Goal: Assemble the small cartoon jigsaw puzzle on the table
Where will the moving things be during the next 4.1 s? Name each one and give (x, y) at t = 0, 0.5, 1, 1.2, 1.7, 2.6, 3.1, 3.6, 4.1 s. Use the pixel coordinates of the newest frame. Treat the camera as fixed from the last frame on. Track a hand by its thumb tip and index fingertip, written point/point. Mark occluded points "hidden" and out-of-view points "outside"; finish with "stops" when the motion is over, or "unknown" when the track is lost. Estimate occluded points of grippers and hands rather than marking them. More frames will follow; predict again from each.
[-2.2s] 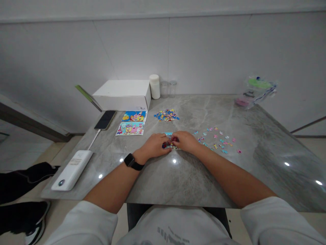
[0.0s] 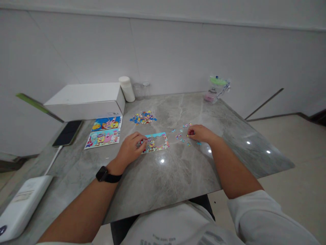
small yellow-patterned jigsaw piece: hidden hidden (188, 135) (187, 135) (174, 133) (154, 141) (154, 138) stops
left hand: (146, 141)/(147, 141) (146, 141)/(147, 141) (143, 138)/(144, 138) (134, 130)/(136, 129) (148, 139)/(151, 137) (153, 143)/(150, 141) (152, 142)/(149, 140) stops
right hand: (189, 137)/(188, 136) (191, 136)/(187, 134) (190, 138)/(190, 137) (189, 136)/(189, 136) (175, 133)/(174, 133) (156, 140)/(155, 140) stops

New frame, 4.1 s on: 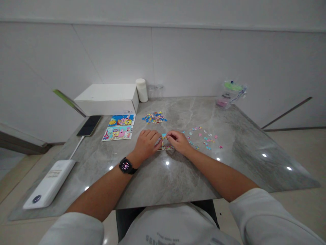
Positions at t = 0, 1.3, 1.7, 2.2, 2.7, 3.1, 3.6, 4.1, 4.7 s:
left hand: (161, 140)/(160, 139) (162, 141)/(161, 139) (161, 140)/(161, 141) (157, 136)/(157, 139) (152, 136)/(153, 135) (151, 137)/(153, 136) (155, 143)/(159, 141) (159, 151)/(164, 150) (153, 138)/(155, 136)

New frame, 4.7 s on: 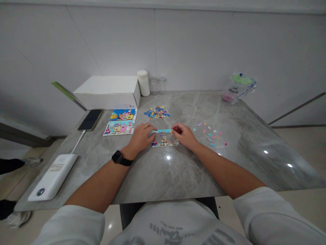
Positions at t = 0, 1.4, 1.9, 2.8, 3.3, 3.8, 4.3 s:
small yellow-patterned jigsaw piece: (172, 131) (199, 135) hidden hidden hidden hidden hidden
small light-blue jigsaw piece: hidden hidden hidden (216, 137) (205, 117) (168, 104) (163, 110)
left hand: (155, 133)/(157, 131) (156, 133)/(158, 133) (153, 130)/(154, 129) (154, 130)/(155, 128) (157, 124)/(160, 120) (165, 115)/(164, 105) (162, 118)/(162, 113)
right hand: (173, 132)/(171, 130) (199, 136)/(200, 136) (230, 123)/(228, 122) (221, 141)/(218, 139) (204, 118)/(205, 118) (169, 108)/(168, 105) (162, 116)/(163, 108)

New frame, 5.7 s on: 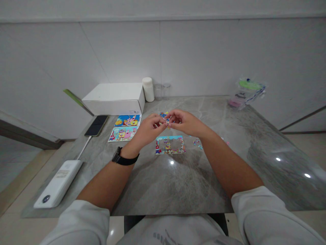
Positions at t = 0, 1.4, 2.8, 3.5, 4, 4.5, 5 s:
small light-blue jigsaw piece: (168, 122) (168, 144) (168, 143) hidden hidden hidden hidden
left hand: (167, 124)/(166, 127) (167, 151)/(163, 150) (167, 152)/(164, 149) (166, 142)/(162, 142) (167, 139)/(163, 139) stops
right hand: (167, 125)/(166, 119) (173, 145)/(171, 145) (173, 144)/(170, 144) (184, 133)/(182, 132) (198, 135)/(196, 134) (212, 131)/(211, 131) (225, 135)/(223, 135)

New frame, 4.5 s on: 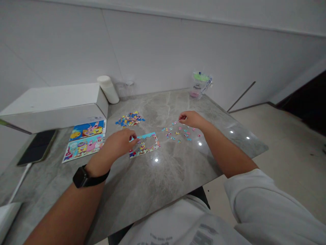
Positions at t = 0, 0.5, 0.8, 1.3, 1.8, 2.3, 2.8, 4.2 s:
small yellow and pastel jigsaw piece: hidden hidden (177, 134) (178, 133) (171, 128) (138, 120) (138, 126) (138, 129)
left hand: (138, 139)/(135, 140) (136, 139)/(133, 140) (131, 136)/(130, 137) (131, 136)/(130, 137) (135, 133)/(133, 134) (134, 123)/(135, 122) (137, 126)/(135, 132) (139, 132)/(137, 137)
right hand: (180, 122)/(179, 122) (190, 123)/(189, 123) (183, 127)/(182, 127) (179, 134)/(178, 134) (171, 129)/(172, 129) (138, 120)/(139, 119) (137, 126)/(137, 123) (137, 130)/(138, 125)

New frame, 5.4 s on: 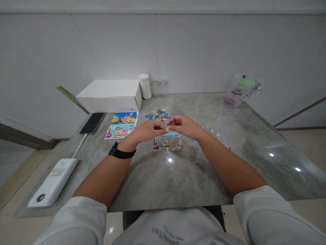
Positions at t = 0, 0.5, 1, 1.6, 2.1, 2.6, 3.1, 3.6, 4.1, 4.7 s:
small yellow and pastel jigsaw piece: (167, 129) (166, 132) (166, 133) (167, 139) (167, 143) stops
left hand: (168, 132)/(164, 135) (164, 131)/(161, 134) (166, 132)/(163, 135) (163, 137)/(161, 140) (164, 139)/(162, 142) (163, 138)/(162, 140) (163, 138)/(162, 137) (163, 140)/(162, 139) (163, 140)/(163, 139) (161, 135)/(160, 133)
right hand: (167, 130)/(168, 126) (168, 135)/(166, 127) (167, 135)/(164, 126) (173, 140)/(169, 140) (172, 146)/(168, 147) (172, 146)/(168, 148) (172, 146)/(169, 148) (172, 148)/(169, 150) (172, 146)/(168, 147) (167, 145)/(164, 145)

